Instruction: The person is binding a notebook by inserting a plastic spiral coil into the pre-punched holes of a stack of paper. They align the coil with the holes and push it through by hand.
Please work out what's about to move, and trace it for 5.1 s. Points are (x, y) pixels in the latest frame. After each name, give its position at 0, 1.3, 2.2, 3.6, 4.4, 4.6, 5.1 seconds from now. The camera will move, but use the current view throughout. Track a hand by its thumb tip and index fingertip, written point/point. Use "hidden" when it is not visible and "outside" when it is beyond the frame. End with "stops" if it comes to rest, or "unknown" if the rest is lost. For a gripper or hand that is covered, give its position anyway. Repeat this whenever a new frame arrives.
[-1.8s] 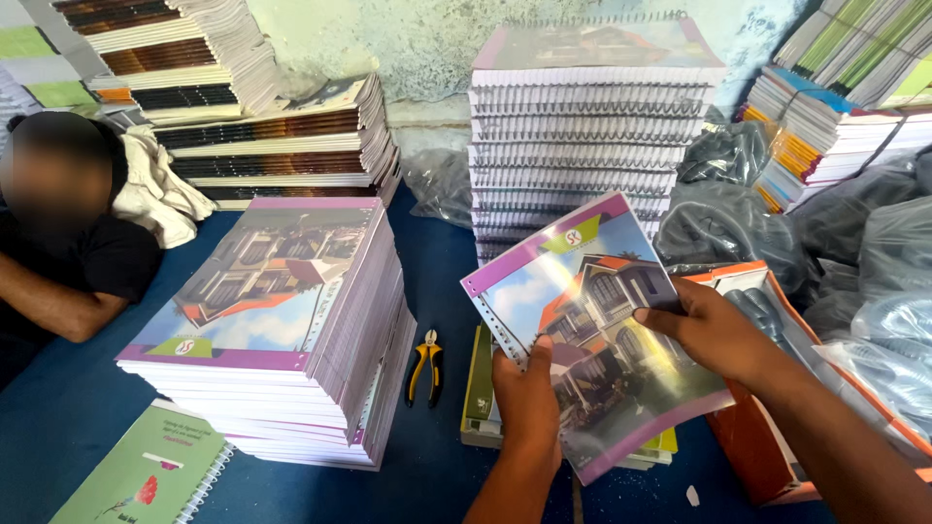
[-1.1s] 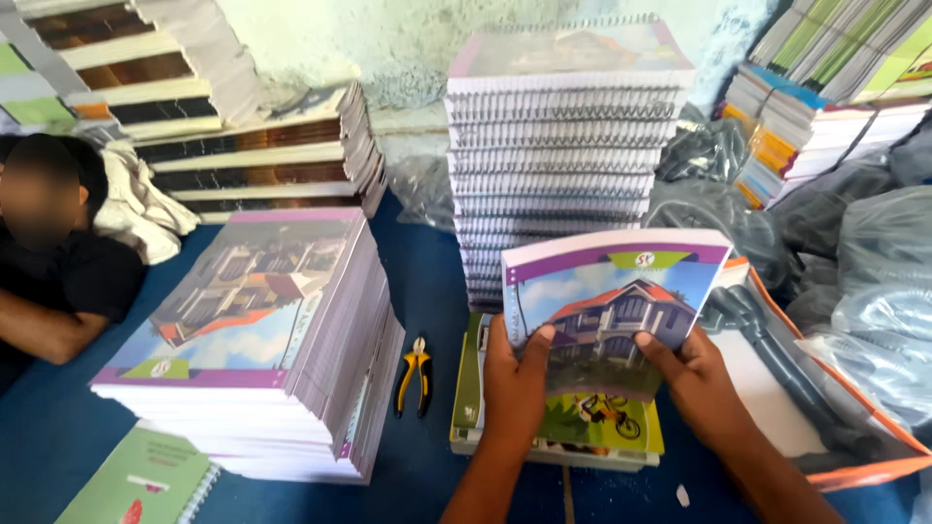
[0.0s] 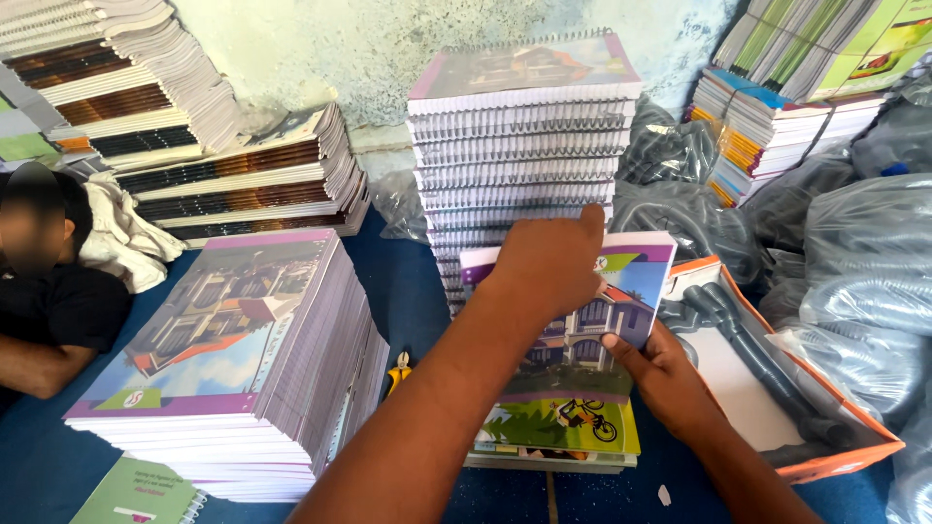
purple punched notebook with house cover: (575, 317) (561, 326) (551, 355) (540, 384) (537, 387) (538, 387) (548, 388)
left hand: (598, 286)/(584, 234) (466, 315)/(464, 310) (461, 370)/(455, 360) (471, 369)/(470, 379) (470, 398)/(443, 351) (473, 401)/(467, 372) (481, 393)/(468, 365)
right hand: (609, 339)/(603, 321) (636, 336)/(647, 305) (620, 357)/(619, 333) (597, 357)/(604, 356) (599, 364)/(600, 360) (603, 366)/(603, 362) (658, 334)/(659, 338)

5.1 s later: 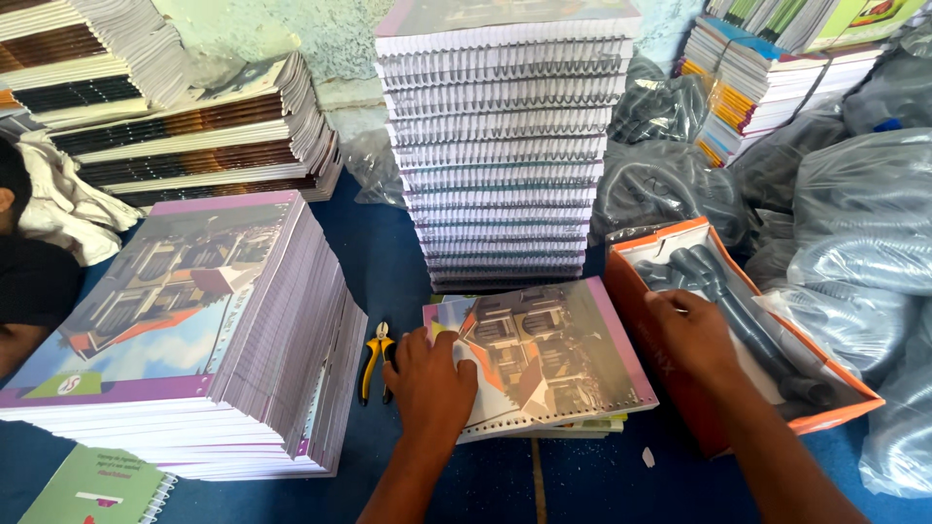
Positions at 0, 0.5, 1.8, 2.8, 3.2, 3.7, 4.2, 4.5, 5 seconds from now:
purple punched notebook with house cover: (536, 357) (534, 360) (516, 371) stops
grey plastic spiral coil: hidden hidden (537, 436) outside outside (505, 522) outside outside (523, 513)
left hand: (464, 364)/(450, 335) (474, 353)/(464, 319) (516, 451)/(503, 409) outside/(506, 505) outside/(517, 523) outside/(494, 511) outside outside outside/(490, 521)
right hand: (652, 298)/(652, 302) (679, 280)/(685, 275) (573, 451)/(567, 400) outside outside (585, 508)/(576, 518) outside outside (654, 474)/(669, 496)

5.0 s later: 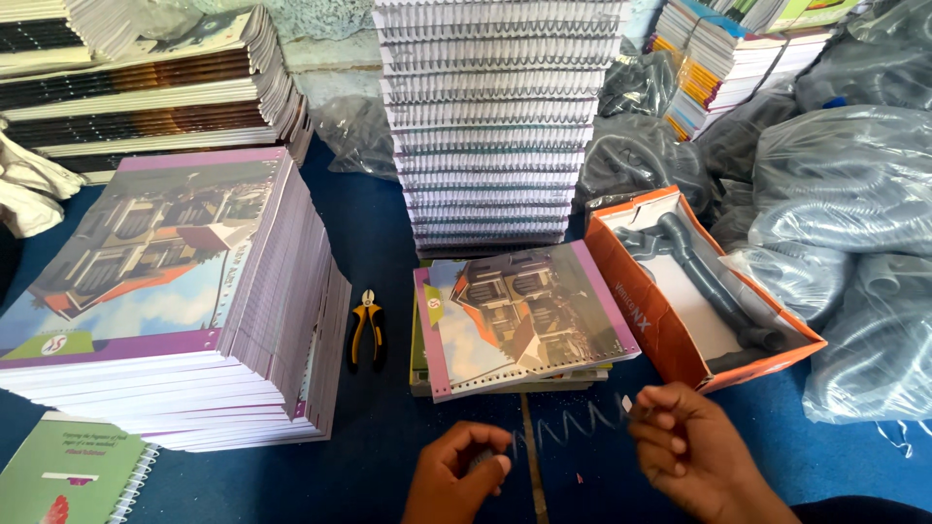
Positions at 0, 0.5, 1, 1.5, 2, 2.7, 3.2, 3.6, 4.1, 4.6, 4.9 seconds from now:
grey plastic spiral coil: (536, 434) (560, 421) (570, 422) (559, 418) (528, 442) (521, 448) (523, 447) (523, 447) (527, 449) (557, 424) (567, 410)
left hand: (504, 461)/(505, 444) (482, 460)/(480, 448) (468, 465)/(468, 452) (437, 458)/(436, 452) (517, 459)/(514, 449) (518, 453)/(512, 440) (525, 456)/(517, 443) (526, 456)/(516, 438) (544, 461)/(527, 437) (527, 446)/(517, 436) (496, 445)/(486, 434)
right hand: (652, 391)/(665, 408) (720, 371)/(715, 379) (757, 364)/(751, 367) (782, 370)/(782, 374) (588, 412)/(594, 425) (544, 465)/(530, 460) (549, 465)/(544, 454) (545, 462)/(537, 449) (554, 450)/(547, 463) (627, 392)/(637, 412) (675, 372)/(672, 383)

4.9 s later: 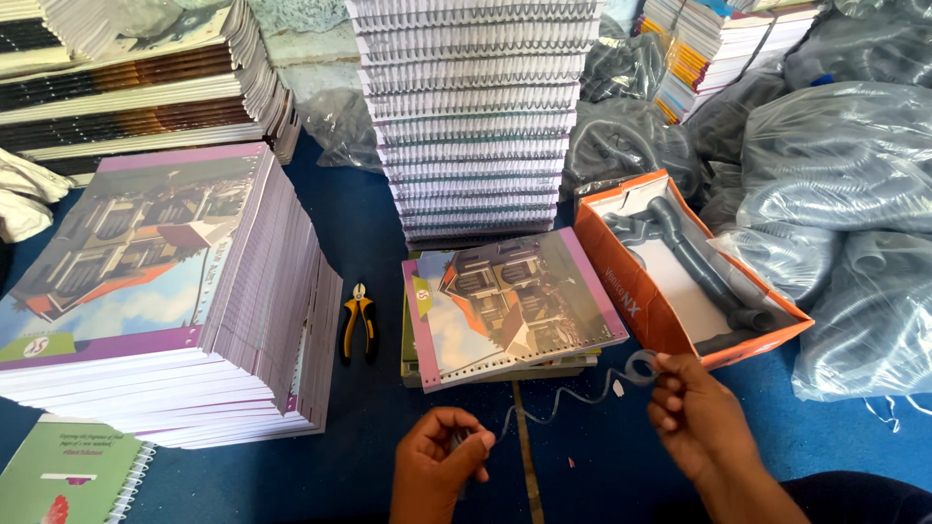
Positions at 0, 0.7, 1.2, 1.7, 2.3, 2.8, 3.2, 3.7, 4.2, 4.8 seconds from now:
grey plastic spiral coil: (558, 399) (535, 419) (520, 420) (520, 431) (547, 406) (558, 394) (537, 417) (526, 431) (522, 434) (534, 421)
left hand: (487, 436)/(477, 425) (515, 445)/(501, 429) (522, 444)/(502, 418) (534, 450)/(510, 419) (515, 441)/(505, 420) (477, 433)/(467, 411) (510, 449)/(495, 416) (533, 457)/(506, 432) (531, 457)/(508, 427) (521, 450)/(506, 426)
right hand: (665, 358)/(661, 369) (587, 393)/(593, 413) (555, 421)/(554, 423) (544, 434)/(533, 426) (624, 377)/(612, 384) (688, 352)/(687, 362) (592, 397)/(600, 421) (551, 432)/(551, 431) (538, 449)/(531, 443) (588, 399)/(588, 414)

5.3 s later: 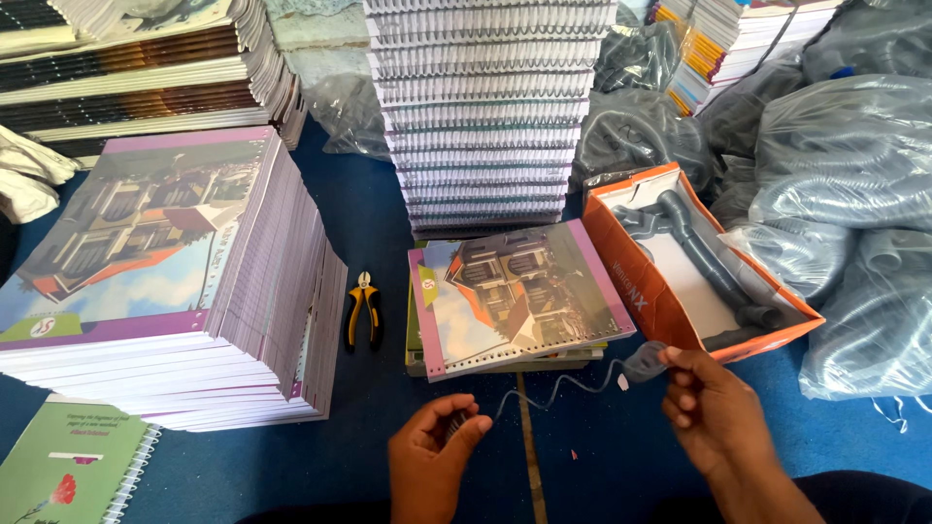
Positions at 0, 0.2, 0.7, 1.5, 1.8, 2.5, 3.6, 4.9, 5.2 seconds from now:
grey plastic spiral coil: (561, 386) (561, 384) (532, 422) (531, 421) (528, 425) (541, 412) stops
left hand: (484, 420)/(473, 400) (477, 419)/(466, 400) (527, 444)/(508, 413) (537, 444)/(518, 418) (536, 446)/(517, 420) (528, 438)/(523, 425) (482, 430)/(500, 432) (485, 442)/(505, 410) (486, 431)/(502, 417)
right hand: (675, 353)/(670, 362) (689, 349)/(688, 358) (579, 403)/(579, 419) (550, 432)/(548, 427) (548, 434)/(544, 430) (565, 416)/(565, 422) (580, 398)/(585, 424) (579, 400)/(569, 411) (583, 392)/(573, 404)

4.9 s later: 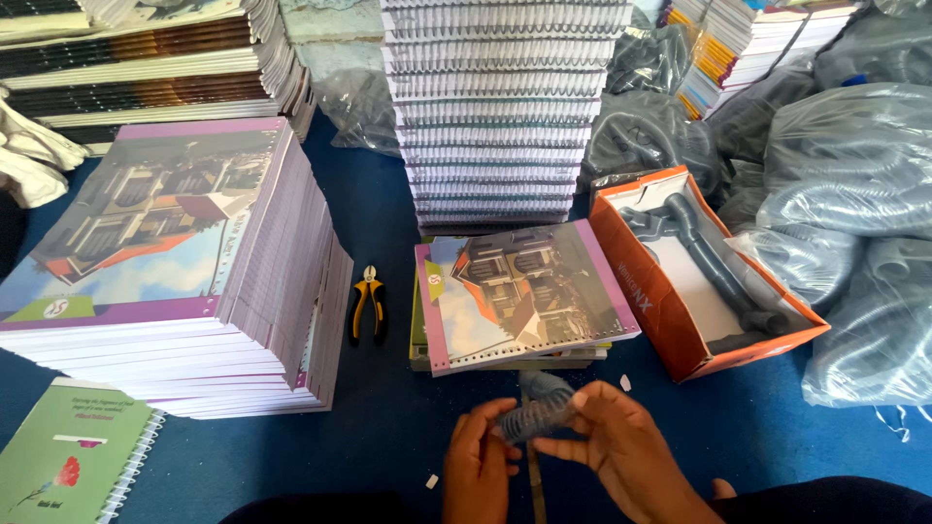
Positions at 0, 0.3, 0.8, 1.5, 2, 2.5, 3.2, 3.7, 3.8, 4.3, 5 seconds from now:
grey plastic spiral coil: (537, 412) (541, 412) (548, 404) (536, 409) (535, 396) (519, 379) (516, 383) (534, 395) (543, 402) (541, 425) (542, 436)
left hand: (490, 436)/(510, 405) (492, 424)/(508, 412) (497, 440)/(519, 428) (500, 419)/(517, 417) (469, 410)/(485, 411) (364, 411)/(379, 406) (293, 431)/(307, 424) (456, 411)/(461, 414) (488, 415)/(496, 415) (536, 435)/(527, 428) (557, 459)/(552, 440)
right hand: (585, 397)/(575, 408) (590, 389)/(579, 401) (596, 386)/(587, 405) (562, 408)/(556, 421) (589, 391)/(592, 411) (686, 357)/(684, 365) (748, 348)/(755, 363) (623, 381)/(629, 397) (605, 393)/(604, 407) (583, 407)/(589, 399) (565, 432)/(556, 447)

